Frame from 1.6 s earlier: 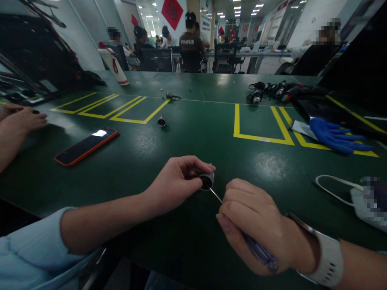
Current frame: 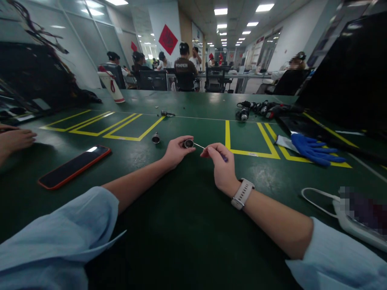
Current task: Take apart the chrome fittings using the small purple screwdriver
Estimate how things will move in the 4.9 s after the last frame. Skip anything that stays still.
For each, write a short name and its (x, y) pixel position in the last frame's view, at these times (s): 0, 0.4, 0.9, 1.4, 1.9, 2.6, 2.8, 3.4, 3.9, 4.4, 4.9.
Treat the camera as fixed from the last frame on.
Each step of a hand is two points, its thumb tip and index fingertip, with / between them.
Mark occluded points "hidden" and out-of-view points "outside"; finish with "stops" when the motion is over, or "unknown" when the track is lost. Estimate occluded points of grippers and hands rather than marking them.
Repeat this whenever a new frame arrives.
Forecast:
small purple screwdriver: (213, 151) (202, 147) (200, 148) (200, 149) (200, 148) (200, 149) (201, 149) (200, 150) (201, 148) stops
right hand: (209, 149)/(205, 154) (198, 145)/(195, 151) (201, 144)/(197, 148) (200, 145)/(197, 149) (199, 146)/(197, 151) (201, 146)/(197, 151) (200, 147)/(196, 151) (202, 146)/(198, 150) stops

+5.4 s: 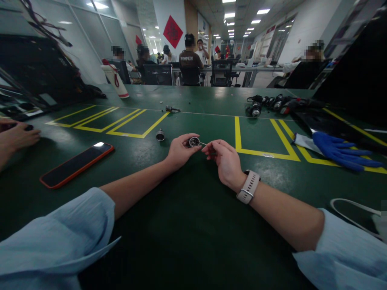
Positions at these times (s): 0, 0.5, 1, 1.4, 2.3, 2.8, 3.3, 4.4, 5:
small purple screwdriver: (209, 147) (211, 148) (210, 149) (211, 151) (214, 154) (214, 157) (214, 158) (211, 151) (196, 171)
chrome fitting: (194, 142) (194, 142) (193, 142) (192, 143) (195, 151) (192, 152) (194, 157) (190, 151) (190, 144)
left hand: (201, 149)/(200, 138) (202, 148)/(201, 138) (200, 148)/(198, 138) (198, 148)/(196, 138) (203, 156)/(200, 151) (197, 155)/(196, 153) (197, 158)/(198, 156) (196, 152)/(195, 152) (199, 142)/(192, 146)
right hand: (212, 144)/(210, 147) (214, 144)/(211, 147) (208, 146)/(204, 153) (204, 148)/(201, 155) (211, 147)/(211, 161) (207, 150)/(206, 163) (207, 151)/(207, 165) (215, 144)/(209, 154) (189, 168)/(192, 176)

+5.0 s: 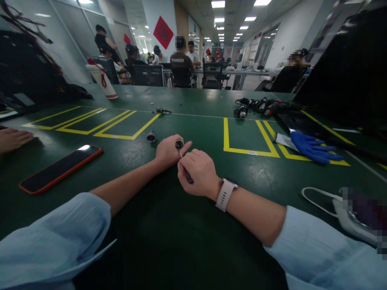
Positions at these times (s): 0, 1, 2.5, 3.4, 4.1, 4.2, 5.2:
small purple screwdriver: (185, 170) (183, 155) (184, 161) (222, 185) (220, 198) (220, 200) (228, 203)
chrome fitting: (179, 145) hidden (251, 140) stops
chrome fitting: (151, 137) (151, 137) (157, 148) (194, 220) (193, 203) (192, 204) (183, 189)
left hand: (189, 143)/(183, 147) (246, 138)/(241, 141) (164, 151)/(163, 146) (187, 214)/(212, 204) (186, 217)/(205, 213) (183, 217)/(203, 212) (181, 193)/(191, 182)
right hand: (179, 167)/(181, 174) (179, 168)/(175, 168) (180, 171)/(178, 172) (213, 185)/(210, 190) (213, 207)/(210, 207) (215, 208)/(210, 207) (218, 203)/(216, 210)

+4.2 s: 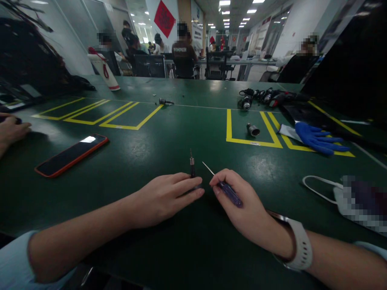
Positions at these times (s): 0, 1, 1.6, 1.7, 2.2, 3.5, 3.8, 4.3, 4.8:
small purple screwdriver: (221, 183) (228, 185) (227, 193) (227, 195) (223, 206) (211, 223) (209, 220) (217, 195) (221, 196)
chrome fitting: (194, 181) (188, 168) (187, 170) (187, 170) (188, 173) (182, 180) (183, 180) hidden hidden
left hand: (185, 198)/(205, 194) (184, 177)/(193, 168) (185, 174)/(192, 161) (186, 176)/(192, 160) (190, 181)/(195, 166) (191, 183)/(195, 175) (192, 183)/(195, 176) (185, 170)/(188, 159) (188, 171)/(190, 157)
right hand: (216, 190)/(211, 189) (219, 185)/(217, 191) (213, 184)/(221, 208) (211, 187)/(222, 211) (210, 207)/(210, 217) (194, 222)/(199, 228) (193, 220)/(198, 227) (203, 191)/(211, 211) (204, 192)/(218, 213)

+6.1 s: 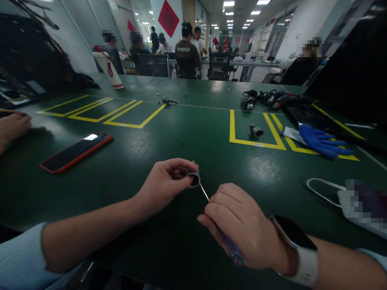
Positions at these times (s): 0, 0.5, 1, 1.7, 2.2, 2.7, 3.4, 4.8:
small purple screwdriver: (218, 222) (218, 222) (214, 220) (230, 216) (200, 132) (188, 157) (245, 219) (255, 223)
chrome fitting: (193, 179) (194, 178) (195, 179) (186, 167) (156, 136) (158, 139) (190, 173) (200, 182)
left hand: (200, 179)/(200, 171) (200, 179)/(200, 172) (200, 180)/(201, 173) (192, 165)/(191, 158) (160, 135)/(157, 131) (162, 137)/(159, 133) (195, 175)/(196, 165) (200, 188)/(207, 175)
right hand: (200, 223)/(209, 229) (200, 222)/(208, 230) (197, 223)/(206, 229) (211, 212)/(211, 216) (192, 132)/(187, 133) (187, 166)/(181, 163) (237, 224)/(224, 220) (236, 220)/(245, 240)

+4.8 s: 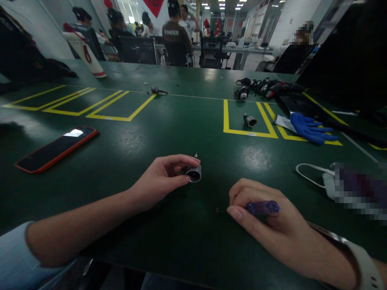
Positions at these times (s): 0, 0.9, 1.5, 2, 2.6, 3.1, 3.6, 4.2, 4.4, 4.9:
small purple screwdriver: (248, 209) (260, 212) (260, 215) (224, 212) (209, 203) (210, 206) (213, 209) (202, 213) (200, 211) (207, 214)
chrome fitting: (194, 173) (195, 175) (193, 171) (191, 167) (188, 169) (188, 171) (186, 168) (117, 111) (121, 112) (159, 107)
left hand: (194, 180)/(201, 166) (195, 182)/(202, 167) (195, 177)/(200, 162) (193, 173)/(194, 157) (189, 171)/(193, 161) (188, 170)/(195, 164) (187, 164)/(192, 160) (129, 110)/(125, 112) (131, 107)/(126, 107) (166, 112)/(165, 107)
right hand: (230, 207)/(239, 224) (236, 207)/(231, 220) (239, 210)/(236, 224) (209, 200)/(199, 201) (196, 193)/(191, 195) (197, 194)/(190, 197) (198, 197)/(189, 199) (190, 218)/(190, 210) (190, 216)/(190, 210) (195, 213)/(187, 213)

